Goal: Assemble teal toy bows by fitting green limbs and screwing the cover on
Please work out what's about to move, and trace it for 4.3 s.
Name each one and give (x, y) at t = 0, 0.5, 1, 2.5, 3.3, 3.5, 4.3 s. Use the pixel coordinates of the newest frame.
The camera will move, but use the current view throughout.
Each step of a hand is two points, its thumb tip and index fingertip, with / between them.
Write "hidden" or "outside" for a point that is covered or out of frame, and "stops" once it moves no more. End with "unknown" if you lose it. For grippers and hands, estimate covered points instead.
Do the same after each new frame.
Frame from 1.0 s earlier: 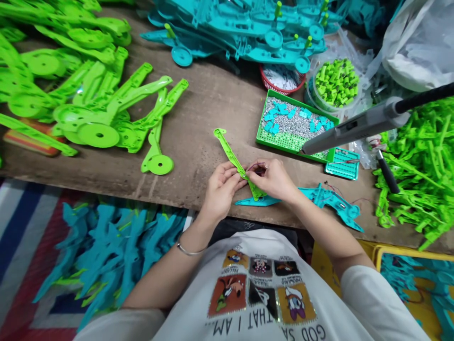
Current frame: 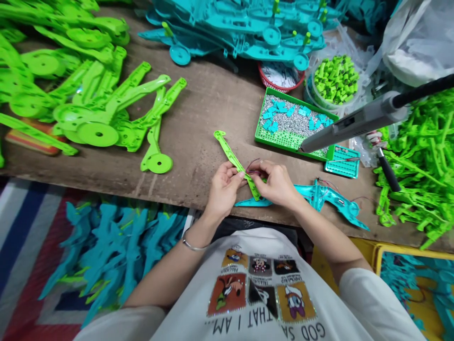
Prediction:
thin red wire: (253, 162) (245, 173) (245, 174) (227, 171) (229, 172) stops
left hand: (247, 173)/(239, 165) (248, 176)/(241, 165) (249, 176)/(240, 165) (251, 198)/(256, 179) (264, 204)/(267, 182) (266, 204)/(268, 184) (265, 205)/(270, 185)
right hand: (253, 175)/(247, 172) (251, 183)/(244, 175) (255, 188)/(250, 181) (265, 186)/(260, 187) (279, 187)/(272, 189) (279, 187)/(272, 187) (287, 186)/(279, 186)

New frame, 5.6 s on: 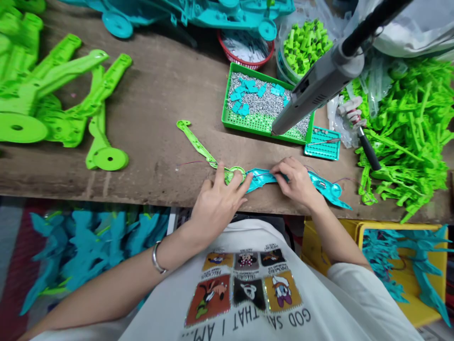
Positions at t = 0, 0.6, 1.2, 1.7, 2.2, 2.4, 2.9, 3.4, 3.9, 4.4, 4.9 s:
green limb half with hollow channel: (206, 155) (207, 155) (206, 154) (204, 154) (193, 156) (192, 157) (193, 161) (192, 161) (184, 157) stops
thin red wire: (199, 162) (198, 162) (198, 163) (199, 162) (189, 164) (192, 161) (198, 155) (197, 155) (191, 154) stops
left hand: (243, 197)/(253, 176) (240, 197)/(253, 175) (241, 199)/(254, 176) (243, 197)/(253, 175) (237, 199)/(241, 178) (226, 200)/(227, 184) (201, 180)/(213, 170) (202, 180)/(216, 171) (200, 180)/(214, 168) (204, 178)/(215, 167) (207, 177)/(217, 171)
right hand: (275, 173)/(270, 175) (278, 175)/(275, 176) (267, 180)/(259, 174) (263, 177)/(259, 177) (230, 150)/(221, 153) (194, 162)/(178, 159) (200, 148)/(187, 152) (192, 148)/(187, 153) (197, 148)/(192, 153) (192, 142)/(183, 146) (200, 145)/(181, 139)

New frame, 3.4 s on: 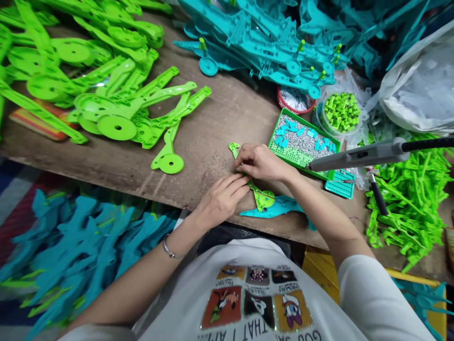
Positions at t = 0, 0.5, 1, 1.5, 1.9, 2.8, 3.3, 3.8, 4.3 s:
green limb half with hollow channel: (249, 181) (245, 177) (245, 178) (244, 178) (245, 178) (246, 176) (251, 179) (268, 182) (268, 182)
thin red wire: (245, 174) (243, 173) (244, 172) (243, 172) hidden hidden hidden (257, 179) (257, 179)
left hand: (239, 195)/(251, 189) (238, 195)/(251, 186) (241, 194)/(252, 186) (243, 193)/(252, 189) (244, 192)/(250, 189) (242, 193)/(250, 187) (220, 163)/(234, 168) (271, 132)/(274, 133) (240, 151)/(238, 141)
right hand: (241, 167)/(236, 171) (246, 168)/(241, 172) (242, 162)/(234, 163) (247, 166)/(235, 158) (245, 162)/(236, 162) (242, 172)/(240, 173) (248, 178)/(235, 167) (299, 200)/(289, 198) (368, 164)/(366, 163)

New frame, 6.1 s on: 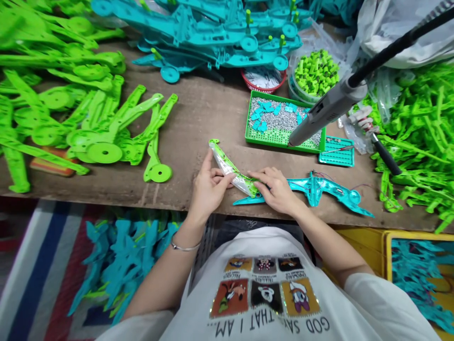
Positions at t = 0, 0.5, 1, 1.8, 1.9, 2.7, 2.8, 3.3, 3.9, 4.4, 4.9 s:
green limb half with hollow channel: (233, 170) (235, 170) (233, 171) (218, 162) hidden hidden hidden hidden hidden hidden hidden
green limb cover with round end: hidden hidden hidden (201, 156) (217, 160) (226, 163) (227, 164) (233, 170) (239, 172) (241, 166) (240, 163)
translucent plastic blade insert: (229, 174) (229, 174) (231, 179) (213, 161) (215, 163) (224, 172) (224, 172) (229, 177) (233, 178) (235, 172) (233, 167)
left hand: (234, 175)/(210, 150) (233, 176)/(215, 152) (217, 166)/(210, 148) (210, 157)/(205, 151) (230, 167)/(230, 166) (208, 141)/(204, 131) (214, 142)/(205, 132) (216, 145)/(206, 135) (217, 141)/(215, 140) (251, 170)/(247, 166) (250, 167)/(242, 167)
right hand: (255, 183)/(247, 173) (250, 190)/(244, 176) (250, 189)/(244, 179) (233, 175)/(225, 160) (233, 181)/(224, 163) (235, 178)/(230, 172) (236, 179)/(231, 171) (226, 170)/(223, 154) (219, 163)/(222, 164) (230, 157)/(229, 156) (260, 190)/(259, 182)

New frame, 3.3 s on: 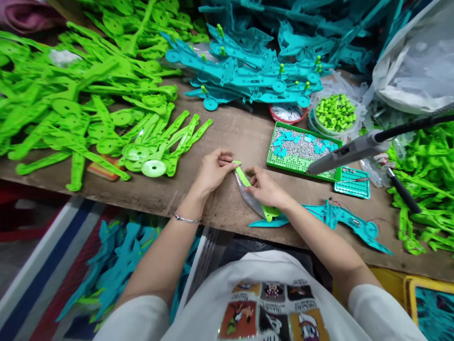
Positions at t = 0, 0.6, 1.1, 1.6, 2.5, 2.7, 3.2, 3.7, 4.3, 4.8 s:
green limb cover with round end: (252, 189) (259, 193) (262, 188) (261, 185) (263, 185) (262, 185) (262, 182) stops
translucent plastic blade insert: (248, 196) (254, 198) (256, 192) (255, 188) (256, 188) (255, 188) (259, 190) stops
grey electric screwdriver: (346, 154) (346, 154) (346, 154) (346, 154) (346, 154) (346, 154) (346, 154) (346, 154) (346, 142) (327, 139)
left hand: (240, 165)/(232, 155) (245, 164)/(241, 162) (272, 193)/(266, 188) (271, 190)/(262, 188) (279, 203)/(273, 195) (274, 191)/(266, 191) (266, 174)/(260, 175) (261, 165)/(255, 167) (262, 170)/(255, 163) (263, 171)/(254, 164)
right hand: (246, 189)/(245, 174) (243, 183)/(244, 183) (254, 179)/(252, 178) (278, 213)/(276, 205) (281, 211)/(277, 203) (281, 212)/(278, 206) (281, 208)/(280, 204) (286, 195)/(295, 195) (308, 155)/(319, 134) (294, 141)/(299, 138)

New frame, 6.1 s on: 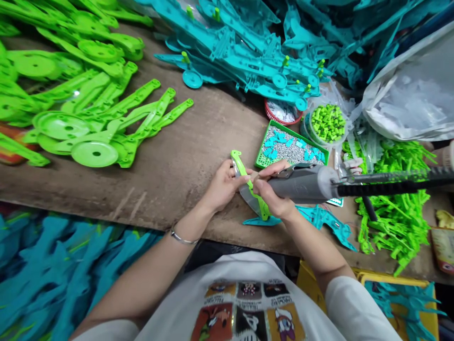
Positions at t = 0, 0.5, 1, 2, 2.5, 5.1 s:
translucent plastic blade insert: (247, 194) (248, 194) (246, 193) (246, 192) (246, 191) (249, 181)
grey electric screwdriver: (299, 186) (337, 159) (303, 148) (317, 141) (325, 136) (317, 158)
left hand: (253, 179)/(242, 166) (254, 177)/(242, 166) (253, 177)/(237, 161) (247, 162)/(239, 156) (246, 162)/(239, 158) (280, 218)/(280, 191)
right hand: (254, 183)/(260, 176) (289, 155)/(294, 146) (274, 142)/(276, 138) unknown

